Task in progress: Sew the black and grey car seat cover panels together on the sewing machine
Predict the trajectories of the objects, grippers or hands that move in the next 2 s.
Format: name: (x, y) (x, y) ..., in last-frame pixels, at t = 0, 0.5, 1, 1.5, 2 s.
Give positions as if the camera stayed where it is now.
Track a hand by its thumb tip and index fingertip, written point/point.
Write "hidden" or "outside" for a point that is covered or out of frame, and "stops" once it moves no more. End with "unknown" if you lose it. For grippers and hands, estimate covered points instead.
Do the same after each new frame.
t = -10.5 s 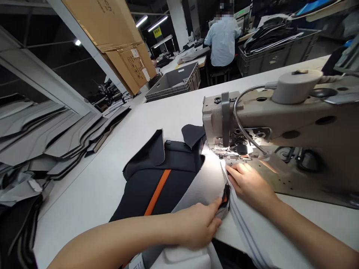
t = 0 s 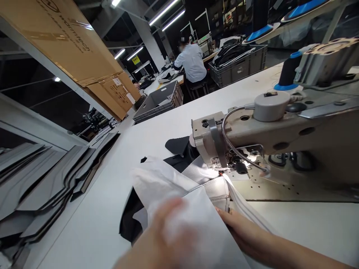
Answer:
black and grey car seat cover: (174, 202) (177, 209) (169, 205) (176, 210) (176, 209)
white striped binding tape: (242, 203) (242, 203) (242, 203) (269, 232) (261, 232)
right hand: (212, 208)/(206, 214) (212, 206)/(209, 213) (221, 231)/(214, 237) (243, 185)/(228, 176) (244, 196)/(222, 182)

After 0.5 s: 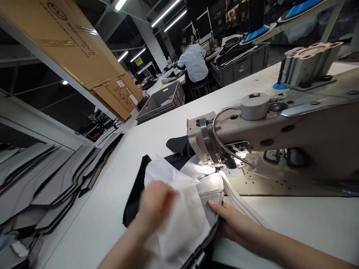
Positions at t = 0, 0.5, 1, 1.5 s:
black and grey car seat cover: (174, 202) (167, 199) (173, 203) (174, 203)
white striped binding tape: (241, 203) (241, 203) (262, 225) (254, 225)
left hand: (171, 187)/(170, 193) (220, 245)/(218, 196) (219, 232)/(223, 193) (218, 227)/(223, 193)
right hand: (207, 200)/(205, 207) (212, 221)/(207, 227) (237, 181)/(224, 173) (238, 191)/(218, 178)

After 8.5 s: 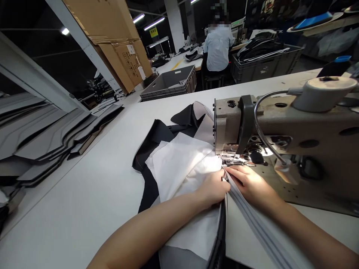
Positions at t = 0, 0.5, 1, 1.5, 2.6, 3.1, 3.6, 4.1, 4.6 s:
black and grey car seat cover: hidden (181, 176) (180, 169) (181, 162) (174, 149) (163, 159) (155, 177) (148, 194) (142, 198)
white striped binding tape: (255, 224) (260, 223) (254, 213) (252, 206) (255, 213) (255, 213) (255, 213) (252, 242) (230, 226)
black-handled scissors: (306, 167) (306, 167) (306, 167) hidden (293, 159) (291, 184) (269, 215) (243, 205) (218, 207)
right hand: (231, 175)/(225, 169) (234, 175)/(229, 172) (233, 177)/(224, 172) (237, 178)/(226, 167) (282, 173)/(276, 160) (297, 188)/(291, 195) (287, 239)/(258, 208) (249, 215)/(239, 199) (227, 221)/(213, 210)

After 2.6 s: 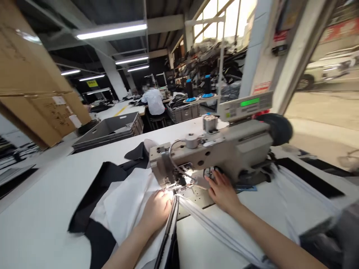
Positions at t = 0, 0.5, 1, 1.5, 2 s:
black and grey car seat cover: (126, 205) (112, 226) (102, 262) outside outside
white striped binding tape: (210, 226) (210, 226) (210, 226) (218, 268) (198, 266)
black-handled scissors: (212, 175) (216, 194) (214, 229) (200, 232) (182, 252)
left hand: (168, 200)/(171, 204) (159, 233)/(164, 217) unknown
right hand: (212, 187)/(207, 179) (220, 195)/(221, 201) (230, 242)/(209, 227) (207, 239)/(198, 228) (193, 262)/(179, 259)

